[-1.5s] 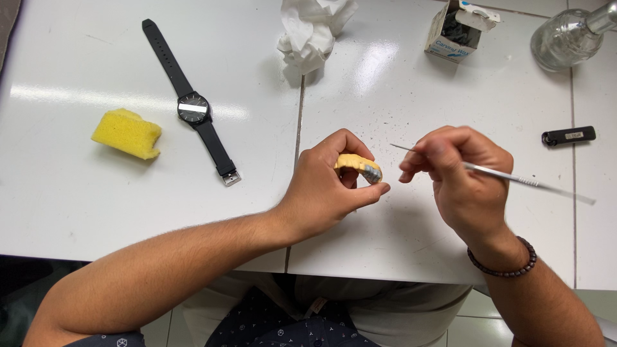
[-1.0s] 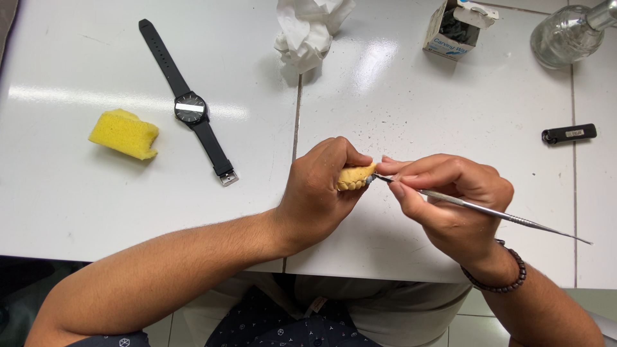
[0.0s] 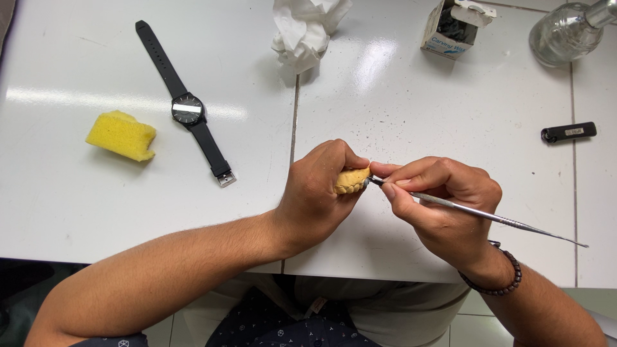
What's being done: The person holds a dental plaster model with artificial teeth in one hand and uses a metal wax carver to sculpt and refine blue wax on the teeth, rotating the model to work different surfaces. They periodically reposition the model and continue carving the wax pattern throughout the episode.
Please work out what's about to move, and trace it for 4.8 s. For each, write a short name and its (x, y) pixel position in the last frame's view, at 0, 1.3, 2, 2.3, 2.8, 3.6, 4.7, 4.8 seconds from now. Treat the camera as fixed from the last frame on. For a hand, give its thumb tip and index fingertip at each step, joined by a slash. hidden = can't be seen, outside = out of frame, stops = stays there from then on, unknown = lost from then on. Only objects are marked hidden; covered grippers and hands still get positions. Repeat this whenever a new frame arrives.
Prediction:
yellow dental plaster model with blue wax: (353, 180) (351, 180) (354, 172) (351, 162) (359, 171) (355, 184) stops
metal wax carver: (477, 212) (477, 213) (497, 202) (508, 166) (499, 174) (476, 240) stops
left hand: (368, 178)/(358, 169) (365, 175)/(355, 172) (377, 188)/(357, 167) (380, 184)/(357, 165) (389, 196)/(369, 170) (377, 185)/(369, 166) stops
right hand: (390, 183)/(402, 192) (389, 186)/(401, 195) (412, 171)/(424, 176) (442, 142)/(421, 130) (460, 134)/(419, 157) (392, 192)/(412, 200) stops

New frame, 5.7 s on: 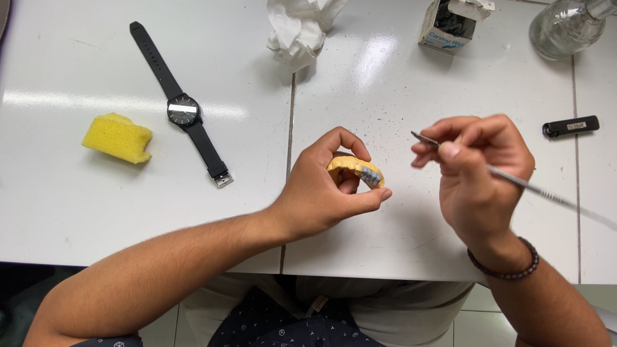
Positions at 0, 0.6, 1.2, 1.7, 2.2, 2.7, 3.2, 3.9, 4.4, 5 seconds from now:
metal wax carver: (514, 180) (511, 152) (461, 180) (469, 198) (466, 194) (496, 179) (473, 203) (461, 213) (457, 214) (463, 213)
left hand: (385, 196)/(363, 163) (380, 186)/(359, 158) (380, 190)/(356, 163) (376, 194)/(355, 168) (376, 196)/(355, 171) (385, 188)/(373, 166) (380, 172)/(383, 150) (375, 171)/(379, 148) stops
right hand: (451, 141)/(457, 145) (480, 128)/(426, 116) (397, 167)/(388, 154) (391, 174)/(401, 179) (389, 176)/(398, 181) (421, 152)/(433, 155) (396, 163)/(411, 165) (388, 169)/(405, 175) (383, 169)/(400, 173) (388, 167)/(406, 173)

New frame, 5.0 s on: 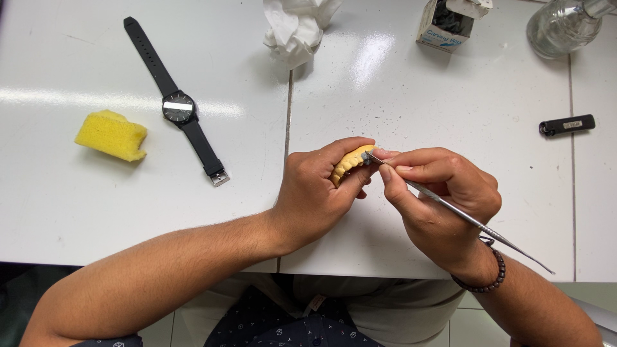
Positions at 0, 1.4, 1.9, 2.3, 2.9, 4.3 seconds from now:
metal wax carver: (460, 212) (455, 221) (454, 220) (454, 220) (459, 221) (517, 177)
left hand: (372, 169)/(375, 146) (372, 168)/(375, 143) (371, 167)/(374, 142) (372, 168)/(374, 141) (374, 171)/(376, 142) (385, 179)/(392, 162)
right hand: (386, 165)/(403, 172) (384, 168)/(402, 179) (383, 169)/(400, 178) (384, 171)/(402, 177) (387, 170)/(405, 176) (455, 138)/(459, 132)

